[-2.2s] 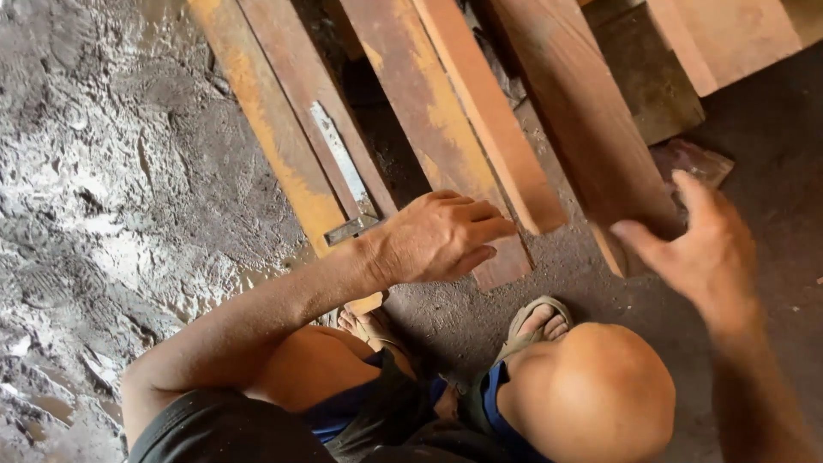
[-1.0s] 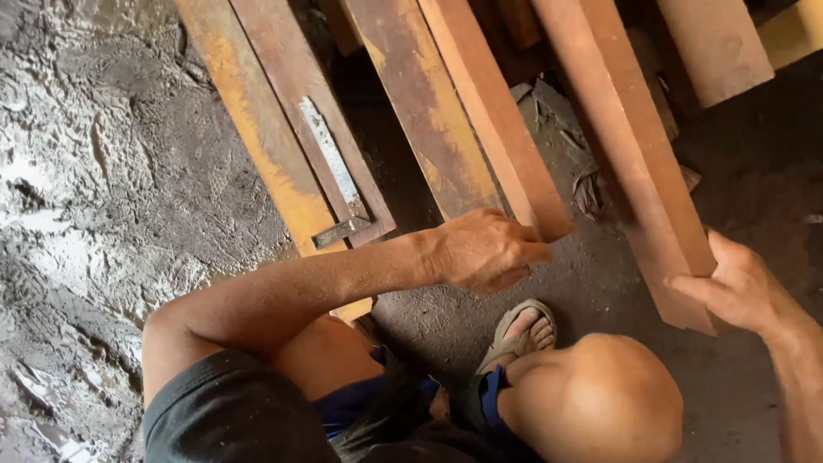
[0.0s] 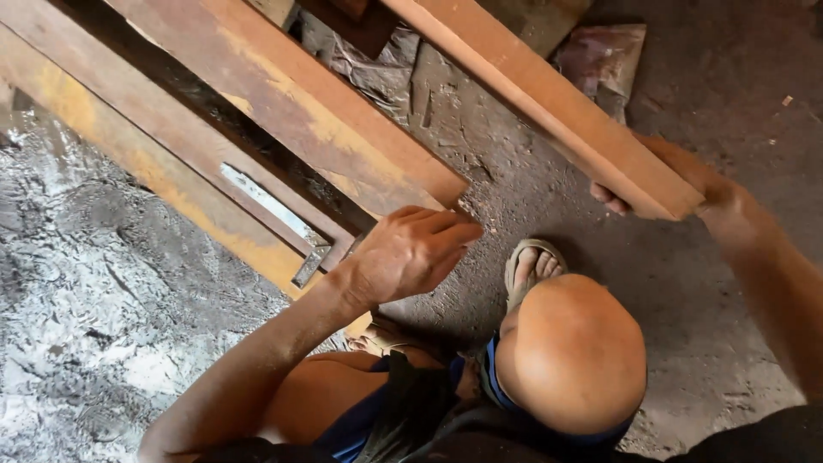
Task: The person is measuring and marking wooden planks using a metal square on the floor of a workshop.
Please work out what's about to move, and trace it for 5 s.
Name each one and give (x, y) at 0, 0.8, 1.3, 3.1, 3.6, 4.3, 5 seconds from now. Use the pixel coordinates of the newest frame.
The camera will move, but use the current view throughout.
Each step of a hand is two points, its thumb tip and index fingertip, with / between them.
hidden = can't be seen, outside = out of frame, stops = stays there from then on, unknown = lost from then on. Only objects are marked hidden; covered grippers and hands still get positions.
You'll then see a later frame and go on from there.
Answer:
reddish-brown wooden plank: (521, 77) (452, 96) (436, 94) (418, 41) (407, 22) stops
right hand: (625, 132)/(590, 174) (586, 169)/(579, 160) (620, 195)/(604, 183) (626, 124)/(599, 107) (596, 133)/(584, 128) (406, 378)/(392, 341) (431, 347)/(446, 317)

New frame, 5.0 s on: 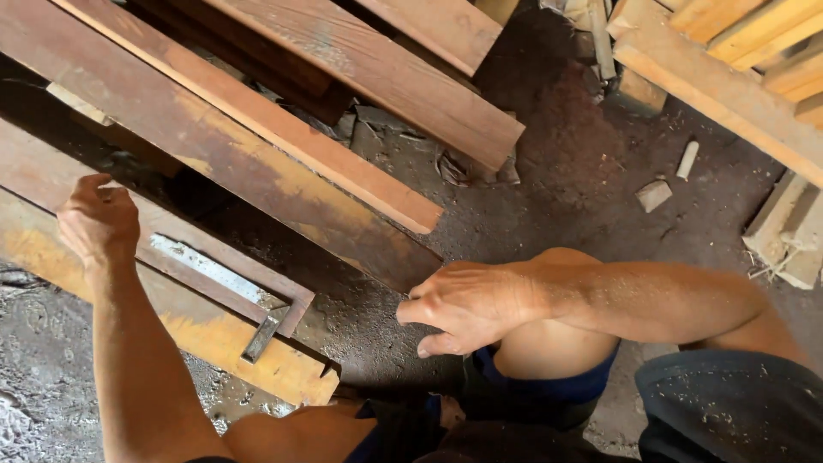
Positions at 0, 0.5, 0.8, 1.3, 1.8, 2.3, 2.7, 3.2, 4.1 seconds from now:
left hand: (108, 195)/(109, 178) (122, 203)/(128, 181) (127, 199)/(128, 190) (136, 189)/(134, 182) (138, 202)/(138, 204) (132, 197)/(136, 188) (143, 196)/(138, 190) (135, 213)/(137, 198) (138, 210)/(142, 196)
right hand: (425, 353)/(434, 321) (426, 361)/(415, 332) (424, 359)/(407, 336) (425, 362)/(405, 342) (439, 357)/(413, 338) (447, 334)/(414, 324) (434, 370)/(400, 349) (436, 377)/(404, 356) (433, 381)/(404, 364)

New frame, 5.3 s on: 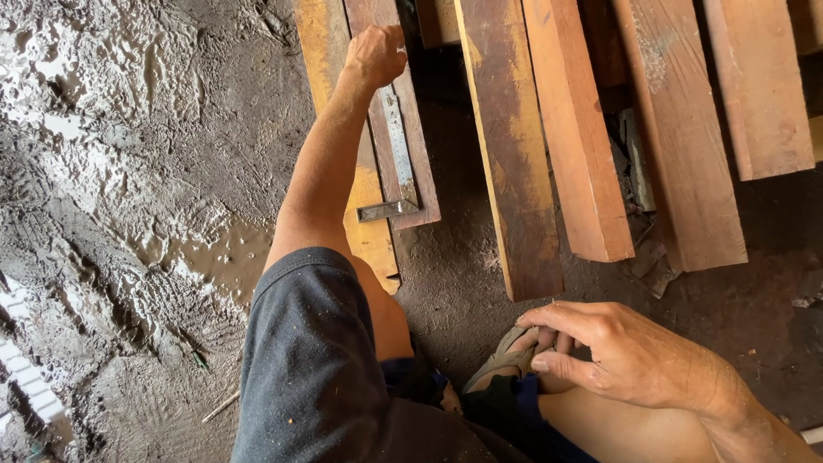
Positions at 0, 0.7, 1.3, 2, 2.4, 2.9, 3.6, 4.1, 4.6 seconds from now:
dark plank with yellow patches: (505, 122) (505, 122) (505, 122) (510, 76) (509, 78) (473, 77) outside hidden hidden
left hand: (395, 55)/(401, 46) (397, 65)/(399, 55) (456, 53)/(444, 62) (484, 151)/(508, 147) (488, 146)/(506, 143) (466, 159)/(478, 149) (475, 149)/(490, 151) unknown
right hand: (535, 366)/(513, 333) (535, 365)/(514, 332) (532, 362)/(514, 321) (551, 380)/(529, 345) (557, 409)/(531, 367) (575, 266)/(564, 236) outside outside unknown

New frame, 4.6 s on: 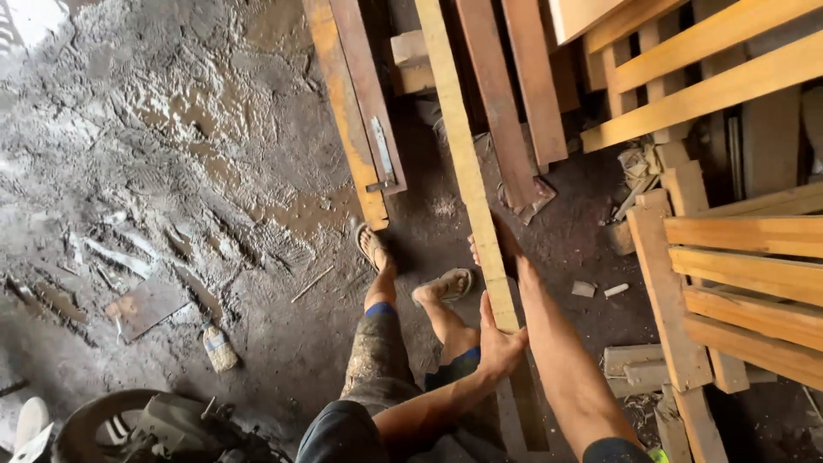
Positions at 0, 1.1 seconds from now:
dark plank with yellow patches: (460, 141) (470, 51)
left hand: (531, 326)/(483, 290) (442, 29)/(469, 43)
right hand: (485, 208)/(468, 240) (502, 169)/(489, 186)

